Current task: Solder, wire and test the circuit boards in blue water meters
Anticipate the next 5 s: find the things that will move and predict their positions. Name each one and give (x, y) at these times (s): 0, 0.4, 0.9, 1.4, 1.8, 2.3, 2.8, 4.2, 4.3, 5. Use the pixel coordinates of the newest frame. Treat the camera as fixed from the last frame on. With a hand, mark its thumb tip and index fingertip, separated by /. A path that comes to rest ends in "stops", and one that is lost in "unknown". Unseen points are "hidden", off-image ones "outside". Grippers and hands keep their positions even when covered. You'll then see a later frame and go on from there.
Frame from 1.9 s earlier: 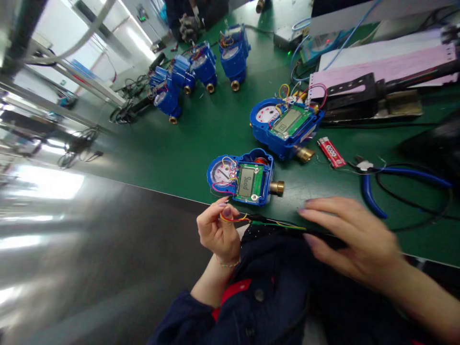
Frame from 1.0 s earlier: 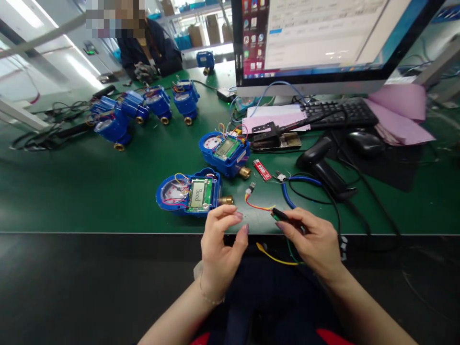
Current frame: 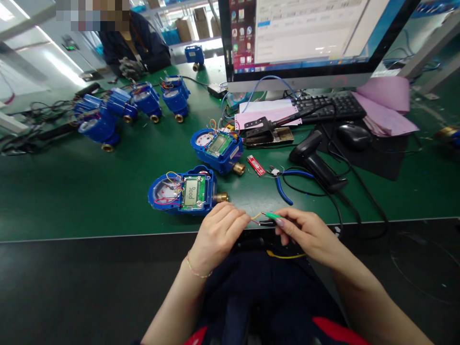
red and yellow wires with connector: (254, 219) (250, 218) (250, 221) (251, 223) (241, 222) (234, 222) hidden (248, 216) (248, 216) (250, 218)
test lead with coloured alligator clips: (272, 219) (274, 217) (271, 217) (267, 217) (258, 212) (249, 216) (251, 223) (260, 227) (260, 227) (264, 237)
blue-handled wire cutters: (286, 179) (286, 179) (286, 179) (286, 179) (286, 179) (286, 179) (281, 179) (276, 232) stops
left hand: (247, 222)/(251, 222) (241, 229)/(249, 228) (236, 219)/(244, 222) (244, 220)/(248, 222) (245, 212)/(233, 215) (233, 207)/(237, 215) (238, 216)/(240, 224) (244, 204)/(257, 212) (244, 205)/(257, 212) (248, 208)/(260, 216)
right hand: (275, 221)/(272, 229) (278, 209)/(278, 235) (275, 206)/(280, 232) (269, 206)/(263, 224) (269, 218)/(262, 211) (274, 204)/(272, 203) (281, 199)/(283, 170) (279, 239)/(278, 220) (280, 239)/(278, 220) (281, 239)/(274, 222)

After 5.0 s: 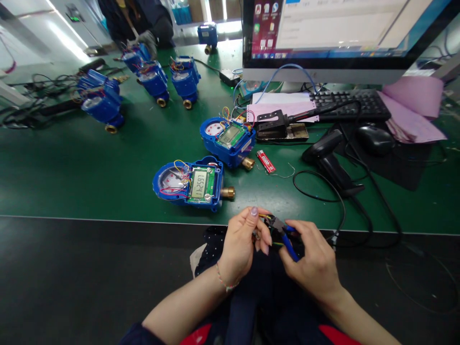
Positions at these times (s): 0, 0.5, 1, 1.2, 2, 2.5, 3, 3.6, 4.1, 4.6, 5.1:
red and yellow wires with connector: (260, 218) (266, 218) (267, 222) (255, 242) (253, 237) (262, 227) (271, 220) (265, 201) (258, 195) (265, 195) (282, 206)
test lead with coloured alligator clips: (275, 239) (272, 235) (275, 238) (276, 242) (273, 237) (272, 234) (274, 234) (273, 215) (268, 205) (275, 206) (282, 216)
blue-handled wire cutters: (285, 235) (287, 236) (289, 238) (290, 239) (286, 233) (286, 235) (288, 237) (276, 241) (322, 208) (315, 186) (315, 186)
left hand: (259, 207)/(270, 216) (269, 217)/(264, 236) (269, 219)/(267, 235) (268, 219)/(266, 235) (269, 225)/(273, 229) (273, 220)/(267, 226) (274, 216)/(273, 225) (267, 198)/(259, 220) (253, 185)/(252, 205) (258, 184)/(262, 204) (276, 201)/(274, 220)
right hand: (289, 241)/(284, 224) (286, 250)/(278, 234) (290, 253)/(277, 234) (291, 254)/(276, 241) (290, 248)/(279, 240) (291, 247)/(285, 232) (287, 252)/(282, 238) (264, 260)/(265, 243) (300, 212)/(298, 209) (298, 209)/(296, 207) (288, 214)/(284, 208)

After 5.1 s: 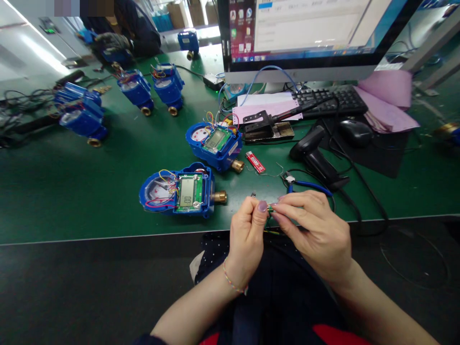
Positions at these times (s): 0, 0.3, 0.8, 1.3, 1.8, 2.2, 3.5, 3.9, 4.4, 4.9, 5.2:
red and yellow wires with connector: (270, 206) (270, 210) (272, 216) (276, 219) (280, 221) (280, 224) (250, 194) (252, 197) (255, 201) (259, 203) (264, 204)
test lead with coloured alligator clips: (271, 217) (270, 225) (272, 233) (273, 235) (275, 235) (277, 238) (263, 206) (271, 201) (268, 205) (271, 204) (274, 204)
left hand: (264, 202)/(264, 221) (264, 203)/(265, 222) (267, 216)/(277, 222) (270, 216)/(279, 225) (274, 216)/(283, 228) (278, 218)/(283, 234) (241, 191)/(243, 202) (248, 193)/(250, 202) (251, 201)/(259, 209) (261, 207)/(266, 212) (264, 210)/(271, 209)
right hand: (276, 213)/(272, 209) (275, 214)/(273, 213) (280, 214)/(278, 211) (282, 216)/(282, 216) (284, 217)/(284, 220) (285, 224)/(285, 224) (255, 256)/(252, 257) (287, 222)/(284, 200) (271, 217)/(263, 206) (274, 214)/(266, 204) (276, 212)/(270, 204)

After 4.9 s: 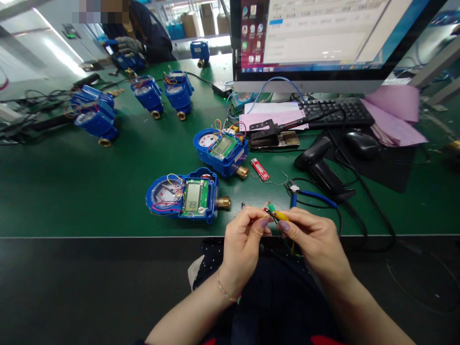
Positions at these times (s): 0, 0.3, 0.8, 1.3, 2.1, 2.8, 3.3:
red and yellow wires with connector: (264, 213) (269, 214) (271, 217) (271, 218) (259, 208) (198, 235) hidden
test lead with coloured alligator clips: (276, 214) (279, 214) (278, 215) (277, 215) (271, 215) (237, 260) (195, 252)
left hand: (266, 217)/(271, 222) (269, 220)/(276, 219) (270, 222)/(279, 219) (270, 224)/(278, 223) (261, 220)/(269, 215) (206, 269)/(217, 275) (189, 259)/(196, 258)
right hand: (279, 224)/(271, 214) (280, 222)/(275, 214) (280, 224)/(277, 224) (278, 225)/(274, 221) (293, 208)/(285, 204) (273, 223)/(262, 215) (201, 243)/(199, 241)

